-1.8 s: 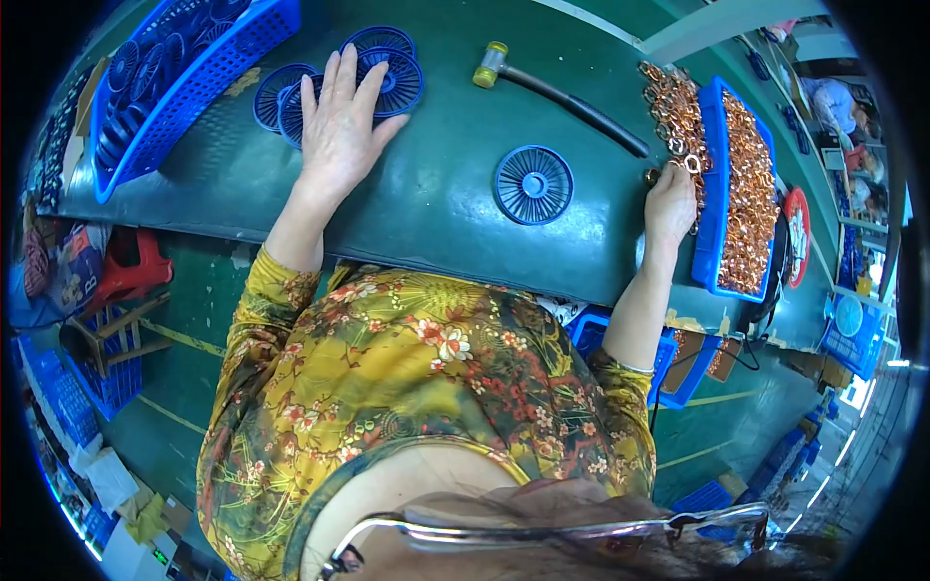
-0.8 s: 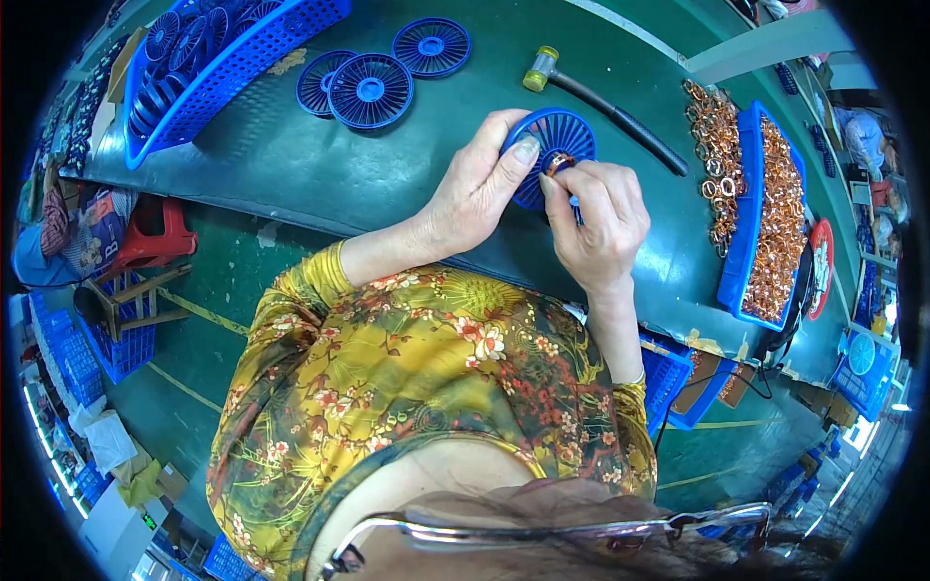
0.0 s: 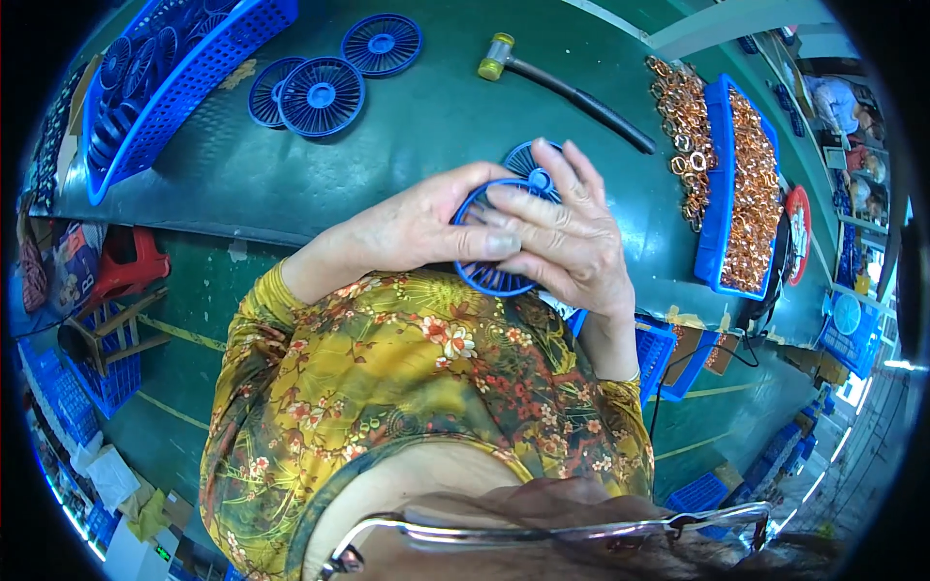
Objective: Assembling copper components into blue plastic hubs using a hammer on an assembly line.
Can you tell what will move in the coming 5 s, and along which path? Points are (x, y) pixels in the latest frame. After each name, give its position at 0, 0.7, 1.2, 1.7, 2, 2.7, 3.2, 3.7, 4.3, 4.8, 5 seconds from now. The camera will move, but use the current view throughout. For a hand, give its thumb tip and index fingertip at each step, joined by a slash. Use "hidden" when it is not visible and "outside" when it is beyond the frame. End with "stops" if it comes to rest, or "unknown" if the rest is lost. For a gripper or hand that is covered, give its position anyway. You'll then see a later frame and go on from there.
blue spoked plastic hub: (501, 238) (497, 144) (484, 141) stops
blue spoked plastic hub: (321, 96) (321, 96) (319, 73) (350, 43) (423, 104) (481, 144) (479, 207) (473, 184) (423, 121) stops
blue spoked plastic hub: hidden hidden hidden hidden (331, 44) (331, 44) (331, 44) (331, 44) (331, 44) (329, 25) (329, 16)
copper ring: hidden hidden (680, 170) (629, 146) (572, 159) (477, 156) (478, 169) (479, 181) hidden hidden hidden
copper ring: hidden hidden hidden hidden hidden hidden hidden hidden (651, 180) (599, 157) (577, 156)
left hand: (513, 237)/(523, 189) (495, 183)/(521, 134) (357, 100)/(342, 48) (363, 52)/(363, 25) (412, 92)/(413, 89) (461, 131)/(463, 117) (468, 169)/(489, 158) (470, 182)/(468, 142) (415, 98)/(408, 35) (353, 57)/(344, 19) (332, 45)/(328, 18)
right hand: (500, 260)/(490, 212) (669, 162)/(677, 174) (672, 168)/(677, 179) (613, 160)/(623, 149) (551, 174)/(572, 168) (469, 170)/(485, 163) (464, 229)/(475, 184) (491, 197)/(505, 157) (653, 180)/(656, 191) (584, 170)/(599, 169) (562, 172)/(578, 167)

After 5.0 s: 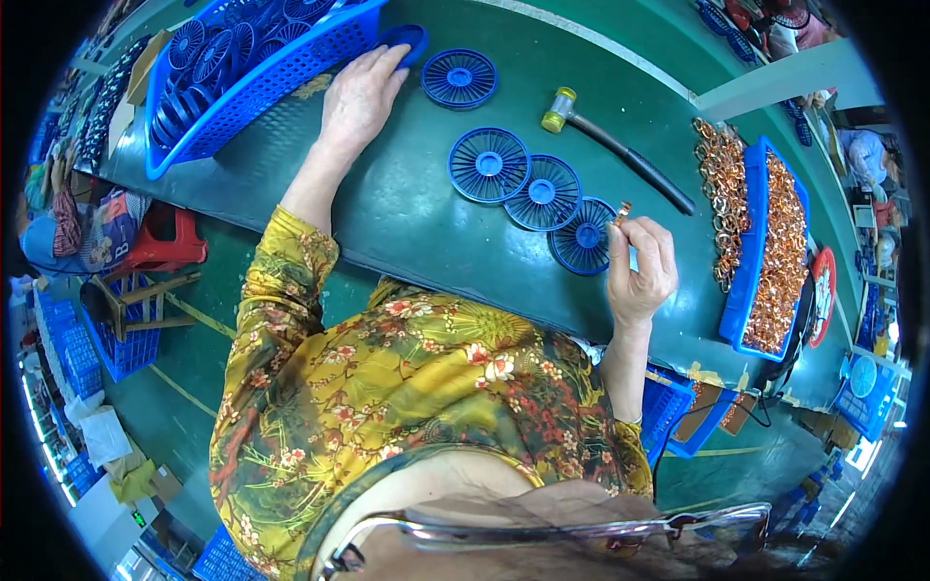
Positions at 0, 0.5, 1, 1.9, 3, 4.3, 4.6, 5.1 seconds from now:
blue spoked plastic hub: (403, 45) (533, 172) (543, 176) (537, 234) (419, 145) stops
blue spoked plastic hub: (459, 78) (459, 78) (459, 78) (459, 78) (455, 73) (511, 165) (522, 168) (556, 185)
copper ring: (622, 212) (547, 200) (551, 186) (535, 249) hidden hidden hidden hidden
copper ring: hidden hidden hidden hidden (695, 219) (676, 233) (671, 230) (660, 221)
left hand: (404, 75)/(402, 48) (506, 146)/(512, 148) (527, 199)/(517, 169) (528, 252)/(536, 198) (462, 99)/(455, 57) (511, 183)/(502, 154) (520, 188)/(511, 159) (546, 187)/(548, 172)
right hand: (607, 225)/(622, 223) (534, 219)/(550, 215) (535, 203)/(550, 197) (541, 246)/(561, 190) (695, 220)/(700, 223) (679, 233)/(690, 219) (679, 232)/(688, 225) (649, 231)/(657, 230)

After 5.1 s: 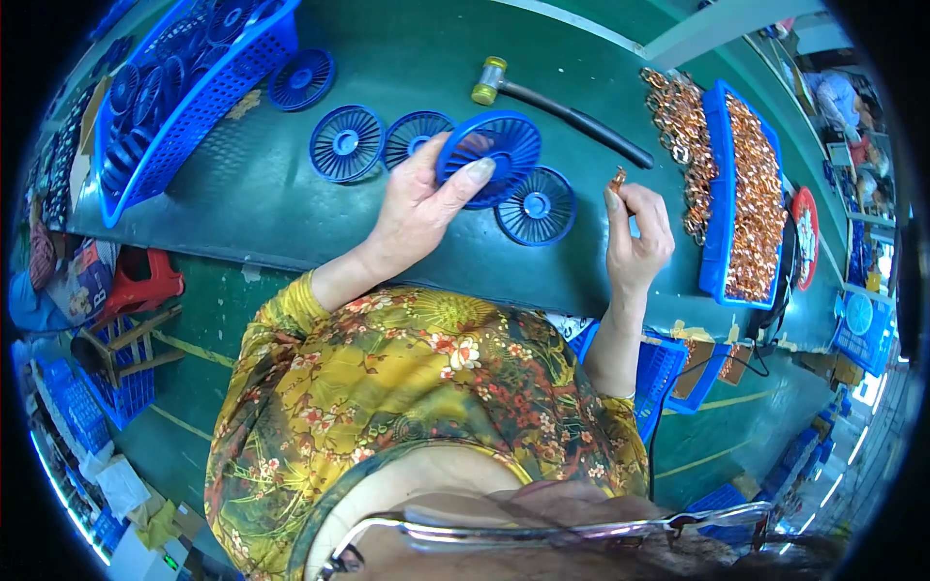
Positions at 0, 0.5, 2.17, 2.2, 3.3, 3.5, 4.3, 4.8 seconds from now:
blue spoked plastic hub: (490, 158) (503, 170) (512, 194) (505, 190) (271, 143) stops
blue spoked plastic hub: (301, 80) (301, 80) (301, 80) (301, 80) (304, 49) (422, 91) (495, 150) (470, 192)
copper ring: (618, 180) (517, 171) (514, 207) (511, 203) hidden hidden hidden hidden
copper ring: hidden hidden hidden hidden (658, 191) (630, 190) (518, 159) hidden
left hand: (482, 163)/(485, 146) (484, 158)/(496, 145) (509, 215)/(509, 162) (497, 206)/(494, 154) (311, 57)/(298, 47) (415, 107)/(407, 95) (503, 174)/(490, 137) (484, 178)/(480, 127)
right hand: (607, 192)/(616, 190) (501, 187)/(517, 188) (521, 200)/(533, 164) (537, 186)/(550, 151) (654, 201)/(658, 194) (620, 203)/(632, 200) (519, 171)/(530, 152) (529, 178)/(526, 136)

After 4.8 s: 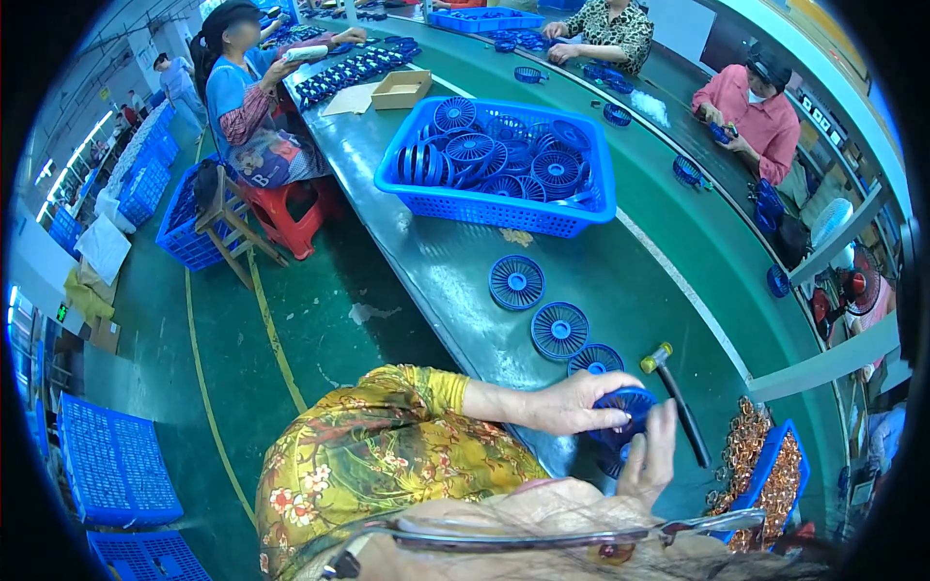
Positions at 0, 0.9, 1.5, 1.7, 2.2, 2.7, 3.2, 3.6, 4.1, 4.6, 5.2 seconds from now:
yellow-headed mallet: (679, 402) (701, 455) (648, 498) (653, 495) (645, 456) (631, 422) (573, 390) (608, 396) (624, 396) (582, 398) (596, 395)
blue spoked plastic hub: (628, 453) (628, 453) (648, 469) stops
blue spoked plastic hub: (596, 367) (596, 367) (596, 367) (596, 367) (599, 378) (621, 391) stops
blue spoked plastic hub: (559, 330) (559, 330) (559, 330) (559, 330) (559, 330) (565, 334) (571, 355) (571, 355) (577, 362) (579, 357) (616, 324)
blue spoked plastic hub: (516, 282) (516, 282) (516, 282) (516, 282) (516, 282) (516, 282) (536, 295) (530, 312) (523, 306) (523, 306) (531, 328)
blue spoked plastic hub: (625, 421) (493, 261) stops
left hand: (624, 419)/(641, 388) (589, 409)/(622, 368) (628, 480)/(697, 431) (605, 446)/(683, 397) (576, 401)/(647, 344) (554, 356)/(613, 294) (535, 339)/(575, 261) (523, 338)/(563, 273) (565, 391)/(611, 320) (558, 383)/(603, 314) (522, 365)/(560, 295)
right hand: (641, 436)/(658, 410) (681, 489)/(679, 485) (644, 537)/(668, 519) (636, 531)/(653, 514) (634, 490)/(653, 468) (627, 461)/(641, 441) (576, 430)/(587, 405) (602, 444)/(616, 417) (621, 439)/(637, 415) (580, 437)/(594, 415) (595, 433)/(605, 419)

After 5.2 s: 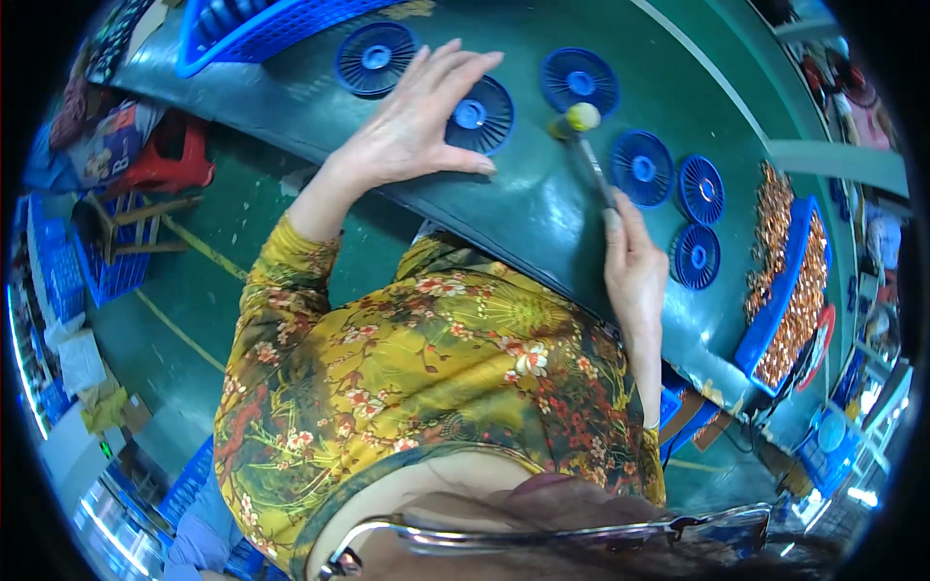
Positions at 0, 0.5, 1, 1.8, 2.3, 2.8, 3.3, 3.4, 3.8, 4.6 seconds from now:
yellow-headed mallet: (596, 170) (590, 147) (585, 184) (552, 122) (487, 137) (642, 258) (704, 48) (703, 41) (685, 112) (696, 127)
blue spoked plastic hub: (696, 257) (696, 257) (696, 257) (696, 257) (696, 257) (697, 245) (725, 58) (727, 44) (702, 9) (702, 9)
blue spoked plastic hub: (700, 189) (700, 189) (700, 189) (700, 189) (700, 189) (700, 189) (699, 20) outside stops
blue spoked plastic hub: (641, 168) (641, 168) (641, 168) (641, 168) (641, 168) (641, 168) (664, 18) outside stops
blue spoked plastic hub: (580, 84) (580, 84) (580, 84) (580, 84) (580, 84) (580, 84) outside outside outside outside
blue spoked plastic hub: (472, 113) (489, 151) (492, 150) (551, 116) (551, 116) (551, 116) outside outside outside outside
blue spoked plastic hub: (376, 60) (376, 60) (376, 60) (432, 109) (449, 118) (506, 161) outside outside outside outside
left hand: (482, 162)/(494, 55) (494, 203)/(509, 86) (496, 193)/(501, 83) (459, 141)/(410, 46) (466, 151)/(415, 51) (504, 212)/(548, 168) (633, 3)/outside outside (623, 12)/outside outside
right hand: (609, 217)/(614, 195) (612, 214)/(616, 175) (606, 237)/(605, 193) (589, 198)/(590, 152) (531, 182)/(526, 138) (643, 267)/(667, 272) (692, 59)/(712, 62) (692, 48)/(713, 54) (703, 133)/(710, 141) (749, 171)/(753, 175)

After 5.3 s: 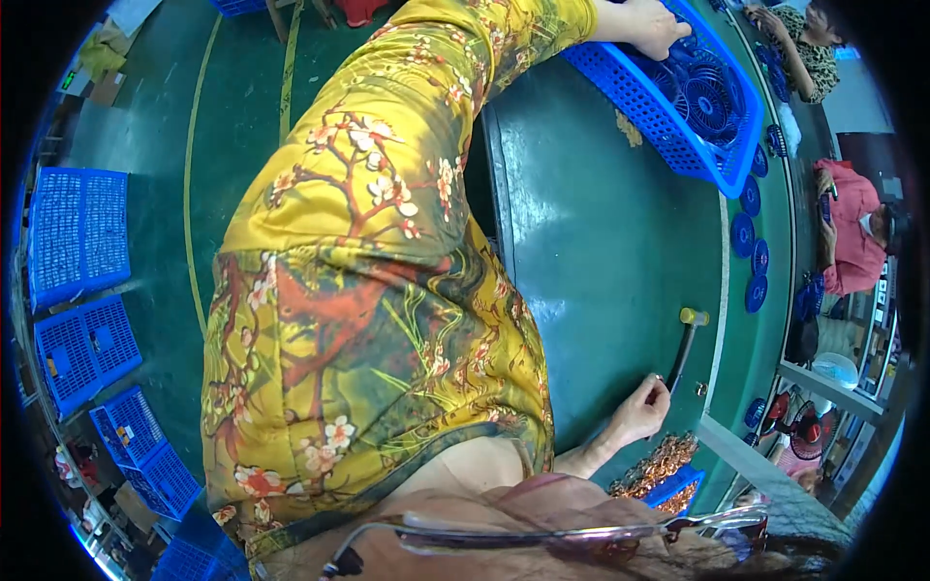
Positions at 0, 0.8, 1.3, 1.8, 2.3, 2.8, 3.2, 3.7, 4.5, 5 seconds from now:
blue spoked plastic hub: hidden (718, 60) (641, 218) (644, 310) (634, 360) (626, 365) (630, 354) (619, 360) (612, 361) (624, 393)
blue spoked plastic hub: hidden (714, 62) (599, 220) stops
copper ring: (655, 378) (648, 378) (654, 380) (637, 377) (630, 365) (629, 380) (624, 359) (624, 370) hidden hidden
left hand: (664, 48)/(673, 32) (709, 73)/(720, 43) (614, 236)/(642, 209) (651, 296)/(638, 277) (640, 354)/(650, 338) (645, 346)/(647, 342) (636, 354)/(648, 338) (636, 347)/(641, 339) (619, 358)/(635, 344) (601, 386)/(635, 387)
right hand: (652, 377)/(653, 383) (644, 378)/(642, 383) (640, 381)/(650, 386) (622, 373)/(632, 388) (619, 360)/(625, 371) (617, 372)/(623, 386) (608, 354)/(617, 363) (610, 363)/(619, 376) (597, 364)/(627, 364) (685, 381)/(690, 376)

